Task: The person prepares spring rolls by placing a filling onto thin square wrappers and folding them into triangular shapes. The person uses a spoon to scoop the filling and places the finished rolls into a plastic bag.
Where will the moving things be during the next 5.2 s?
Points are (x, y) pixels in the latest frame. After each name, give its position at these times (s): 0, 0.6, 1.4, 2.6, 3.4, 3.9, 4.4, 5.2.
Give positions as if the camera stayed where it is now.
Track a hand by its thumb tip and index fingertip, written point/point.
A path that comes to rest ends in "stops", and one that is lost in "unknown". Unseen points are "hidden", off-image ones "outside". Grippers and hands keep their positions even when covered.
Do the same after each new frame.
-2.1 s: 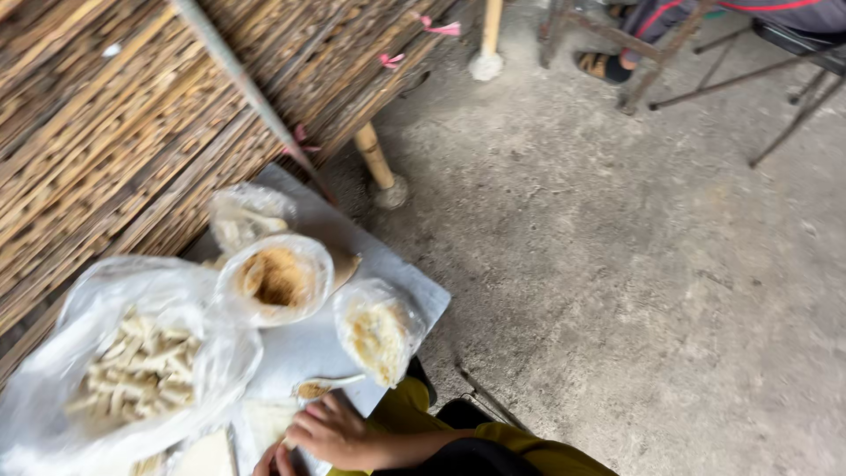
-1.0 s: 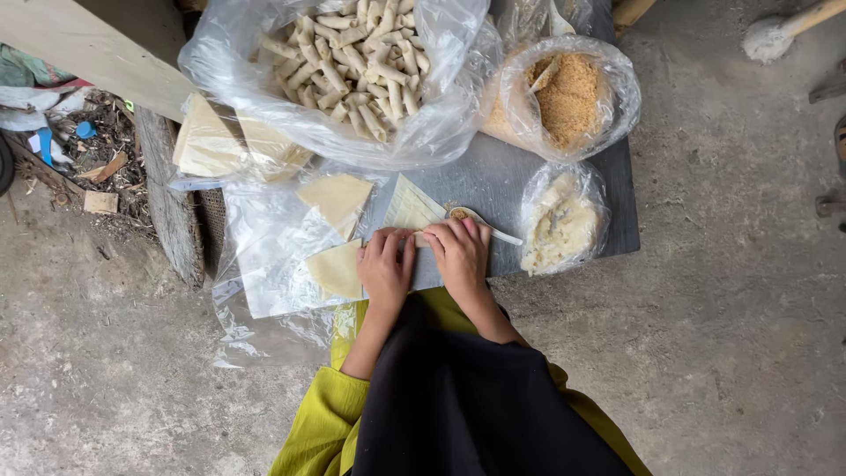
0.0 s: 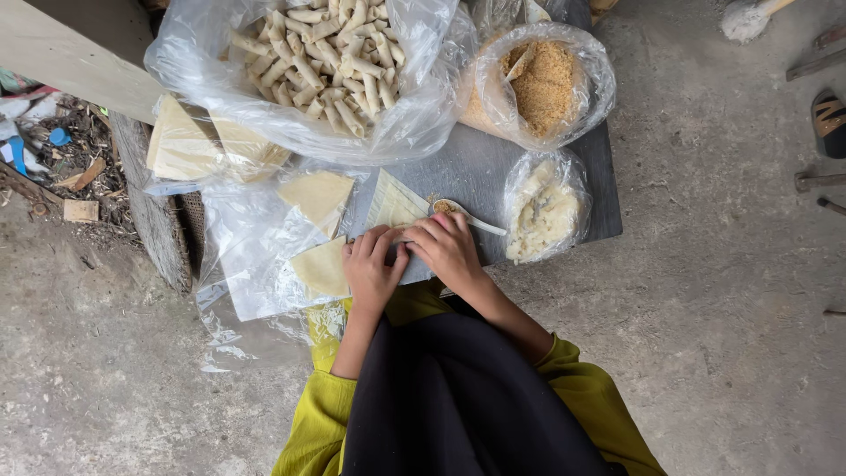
thin spring roll wrapper: (399, 235) (416, 231) (415, 223) (416, 232) (412, 232) (413, 232) (411, 224) (392, 108)
left hand: (402, 244)/(395, 231) (412, 235)/(411, 230) (410, 234)/(409, 220) (415, 238)/(411, 228) (410, 241)/(408, 228) (410, 246)/(408, 228) (405, 248)/(404, 234) (413, 262)/(413, 249)
right hand: (410, 244)/(409, 231) (422, 228)/(423, 225) (423, 233)/(423, 223) (428, 239)/(423, 228) (426, 240)/(420, 227) (421, 236)/(418, 216) (417, 215)/(413, 194) (408, 126)/(409, 101)

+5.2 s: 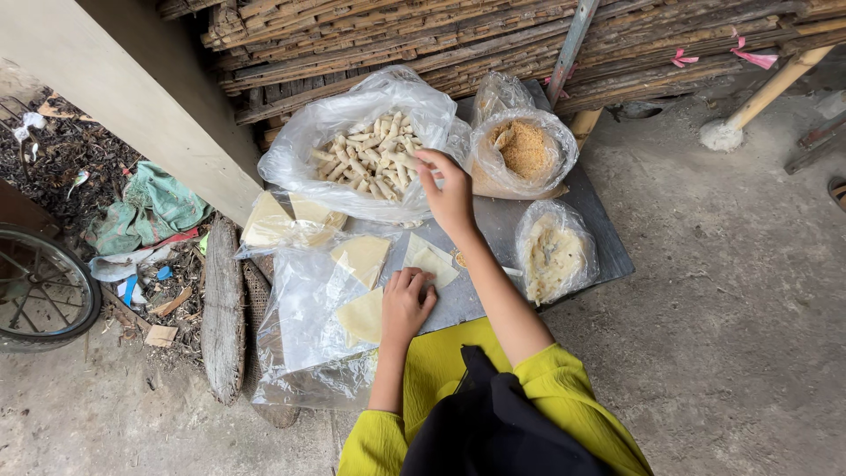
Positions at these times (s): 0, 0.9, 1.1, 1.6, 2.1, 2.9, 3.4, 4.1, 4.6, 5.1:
white plastic spoon: (465, 262) (477, 266) (474, 263) (453, 268) (467, 262) (440, 294) (435, 298) (460, 272) stops
thin spring roll wrapper: (427, 260) (427, 260) (427, 260) (427, 260) (426, 260) (426, 296) (426, 298) (428, 298) (428, 298) (422, 294)
left hand: (431, 289)/(430, 278) (426, 295)/(424, 287) (427, 292)/(424, 288) (414, 294)/(408, 284) (417, 292)/(426, 270) (415, 321)/(415, 316) (417, 323)/(413, 314) (418, 322)/(412, 300) (420, 324)/(419, 311) (417, 313)/(415, 307)
right hand: (422, 173)/(422, 157) (492, 269)/(495, 269) (490, 270)/(491, 271) (474, 273)/(472, 268) (488, 272)/(485, 266) (461, 297)/(457, 289) (461, 304)/(448, 295) (476, 288)/(473, 276) (448, 307)/(453, 299) (429, 316)/(427, 298)

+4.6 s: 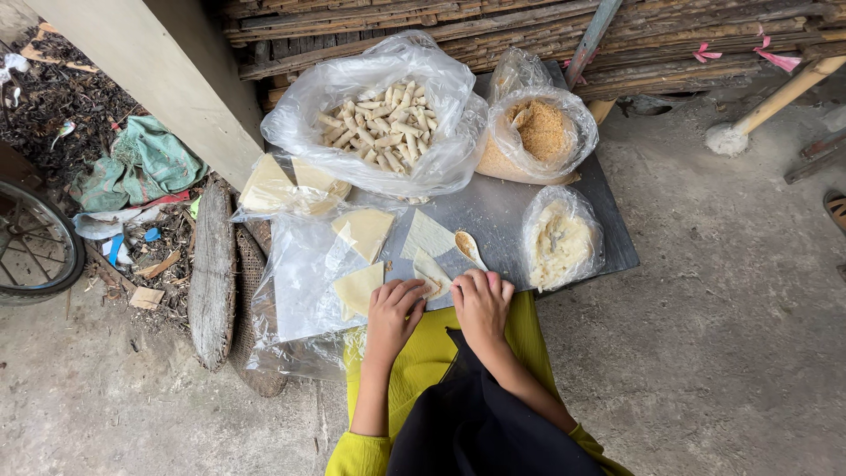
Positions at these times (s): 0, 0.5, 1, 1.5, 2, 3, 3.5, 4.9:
thin spring roll wrapper: (430, 276) (424, 272) (422, 274) (422, 271) (421, 270) (417, 265) (418, 259) (424, 242)
left hand: (423, 302)/(422, 288) (420, 290)/(418, 284) (422, 283)/(420, 276) (421, 282)/(419, 271) (418, 279)/(417, 270) (417, 272)/(415, 262) (415, 267)/(414, 258) (410, 262)/(397, 244)
right hand: (450, 287)/(456, 279) (431, 294)/(430, 276) (428, 273)/(429, 270) (431, 269)/(428, 269) (428, 274)/(425, 271) (427, 267)/(424, 258) (427, 264)/(422, 251) (427, 244)/(429, 234)

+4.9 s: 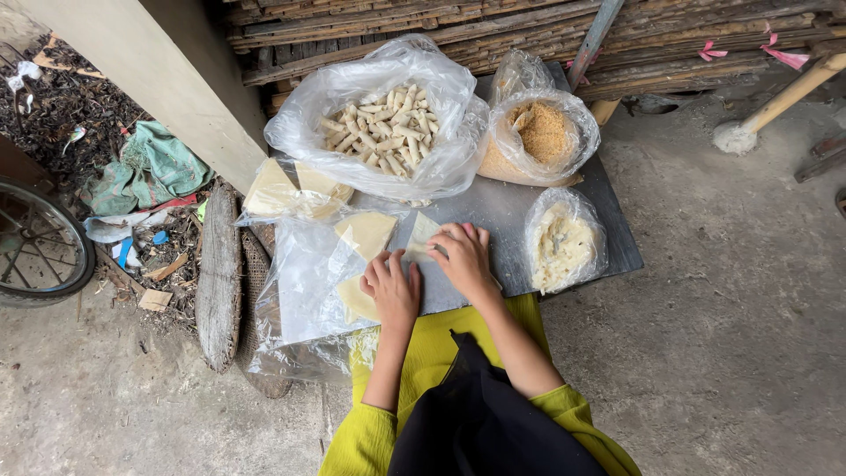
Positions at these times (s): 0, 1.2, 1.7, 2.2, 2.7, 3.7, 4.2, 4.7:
white plastic spoon: hidden (515, 216) (539, 184) (566, 147) (504, 237) (438, 283) stops
thin spring roll wrapper: (422, 229) (422, 229) (422, 229) (444, 233) (450, 232) (419, 274) stops
left hand: (414, 267)/(402, 249) (414, 261)/(416, 257) (423, 250)/(423, 244) (427, 258)/(437, 238) (433, 252)/(434, 245) (412, 303)/(416, 288) (417, 305)/(416, 298) (417, 304)/(416, 298)
right hand: (431, 249)/(433, 239) (530, 231)/(536, 222) (554, 136)/(557, 128) (585, 162)/(588, 154) (520, 253)/(520, 241) (457, 293)/(455, 280) stops

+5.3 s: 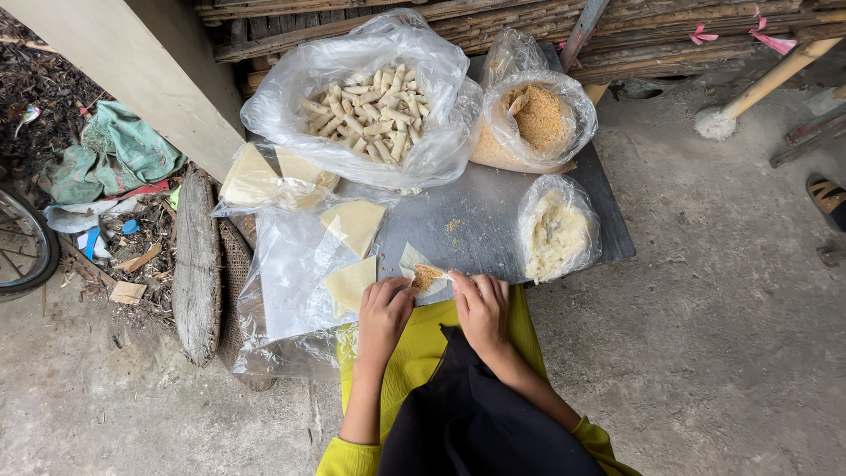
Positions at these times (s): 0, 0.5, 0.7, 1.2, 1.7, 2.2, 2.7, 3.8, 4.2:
white plastic spoon: (435, 272) (469, 247) (475, 250) stops
thin spring roll wrapper: (422, 271) (424, 271) (422, 271) (418, 270) (415, 266) (418, 265) (412, 263) (411, 258) (415, 265)
left hand: (411, 298)/(410, 290) (413, 298)/(413, 280) (412, 298)/(414, 282) (412, 298)/(411, 286) (406, 274)/(405, 268) (415, 284)/(412, 273) (412, 275)/(409, 271) (411, 268)/(407, 262) (413, 275)/(409, 267)
right hand: (454, 284)/(451, 270) (472, 267)/(485, 249) (449, 283)/(461, 266) (422, 298)/(424, 274) (421, 266)/(423, 262) (423, 269)/(429, 258) (419, 268)/(421, 266) (420, 267)/(418, 257) (420, 271)/(422, 264)

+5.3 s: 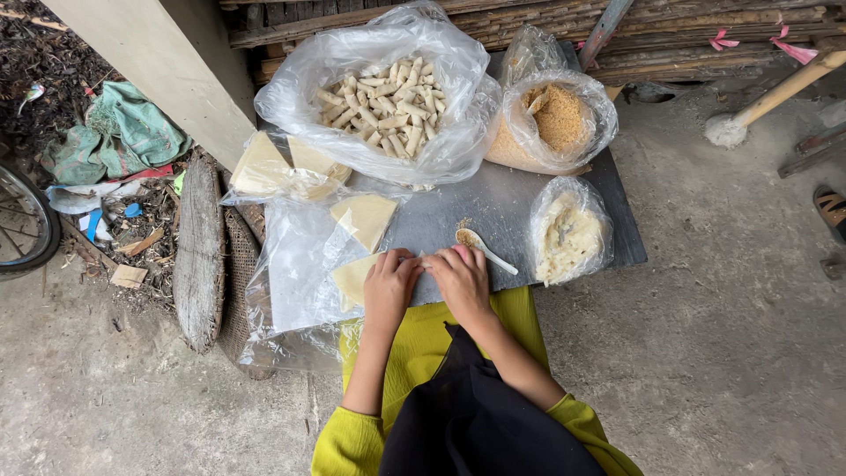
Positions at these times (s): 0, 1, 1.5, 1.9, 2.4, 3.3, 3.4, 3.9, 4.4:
thin spring roll wrapper: (420, 260) (419, 255) (420, 253) (421, 246) (422, 255) (432, 274) (432, 274) (432, 263) hidden
left hand: (420, 268)/(416, 261) (418, 264)/(416, 253) (416, 265)/(414, 249) (413, 256)/(411, 240) (416, 267)/(409, 256) (423, 285)/(421, 278) (423, 285)/(423, 279) (396, 289)/(390, 273) (358, 293)/(337, 273)
right hand: (427, 268)/(426, 256) (430, 261)/(427, 252) (424, 263)/(425, 241) (482, 260)/(492, 242) (463, 260)/(457, 243) (441, 283)/(433, 276) (440, 284)/(434, 277) (439, 260)/(436, 249) (475, 239)/(483, 211)

